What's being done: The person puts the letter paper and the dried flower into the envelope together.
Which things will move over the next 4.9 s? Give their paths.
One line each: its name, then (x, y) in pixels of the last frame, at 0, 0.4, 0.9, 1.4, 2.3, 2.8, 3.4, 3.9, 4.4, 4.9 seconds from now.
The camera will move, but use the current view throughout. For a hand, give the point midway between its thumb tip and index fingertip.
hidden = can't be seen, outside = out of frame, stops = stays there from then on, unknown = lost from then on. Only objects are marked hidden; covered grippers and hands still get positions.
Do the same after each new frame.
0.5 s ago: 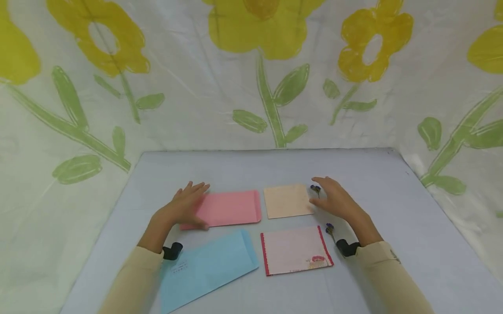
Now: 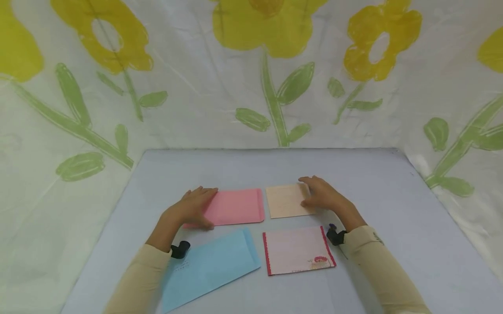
beige letter paper: (290, 201) (290, 198) (287, 189) (281, 204) (280, 205) (277, 206) (268, 207) stops
right hand: (298, 191) (302, 186) (300, 185) (293, 200) (290, 199) (287, 196) (283, 197) (277, 197) (273, 197) (268, 198)

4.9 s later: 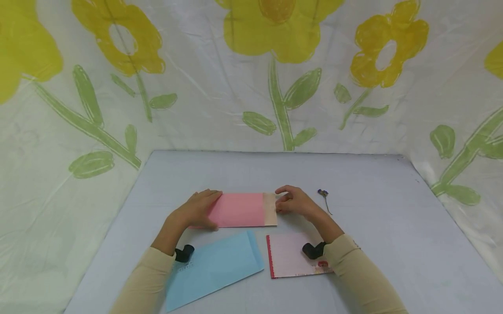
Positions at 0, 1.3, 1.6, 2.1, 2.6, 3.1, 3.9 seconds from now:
right hand: (273, 200) (258, 201) (258, 201) (269, 198) (320, 192) (318, 193) (311, 192)

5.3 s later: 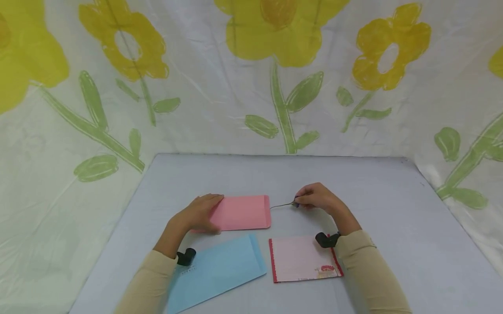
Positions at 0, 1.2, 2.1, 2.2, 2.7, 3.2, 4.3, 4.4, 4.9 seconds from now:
small dried purple flower: (288, 205) (276, 208) (270, 207) (268, 207) (266, 208) hidden hidden hidden hidden
right hand: (293, 200) (280, 203) (272, 204) (271, 204) (265, 206) (262, 208) (270, 208) (278, 210) (319, 224)

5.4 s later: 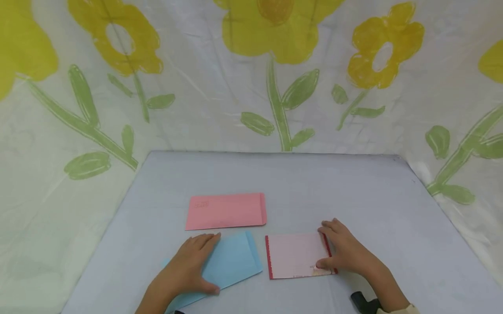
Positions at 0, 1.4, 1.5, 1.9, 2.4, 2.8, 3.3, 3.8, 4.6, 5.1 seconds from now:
pink letter paper with red edges: (300, 255) (308, 238) (308, 237) (303, 241) (291, 254) (289, 256) (288, 255) (285, 253) (281, 255) (278, 256)
right hand: (314, 248) (331, 241) (333, 241) (328, 244) (315, 252) (311, 254) (309, 251) (310, 241) (307, 243) (304, 244)

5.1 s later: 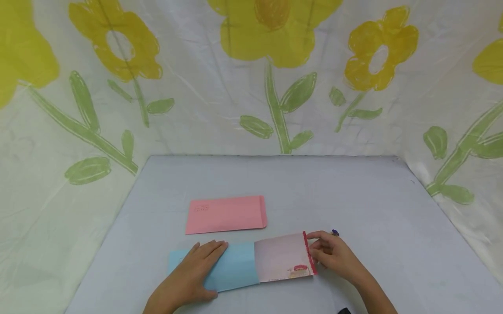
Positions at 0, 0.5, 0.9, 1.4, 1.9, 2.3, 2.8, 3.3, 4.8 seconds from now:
pink letter paper with red edges: (278, 258) (274, 259) (271, 259) (267, 260) (264, 261) stops
right hand: (305, 246) (303, 247) (300, 248) (295, 249) (292, 250) (288, 251) (282, 253) (279, 252) (265, 254)

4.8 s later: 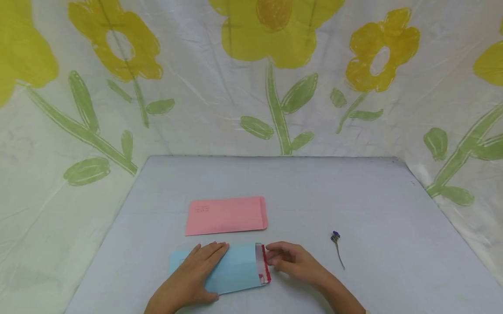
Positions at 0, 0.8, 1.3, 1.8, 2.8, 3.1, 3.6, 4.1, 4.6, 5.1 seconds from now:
long-stemmed dried purple flower: (336, 244) (336, 244) (336, 244) (336, 244) (331, 238) (319, 246) (302, 252) (305, 255) (293, 259) (284, 257)
right hand: (266, 256) (257, 261) (253, 257) (257, 256) (327, 240) (313, 241) (304, 249) (306, 251) (298, 258) (290, 261)

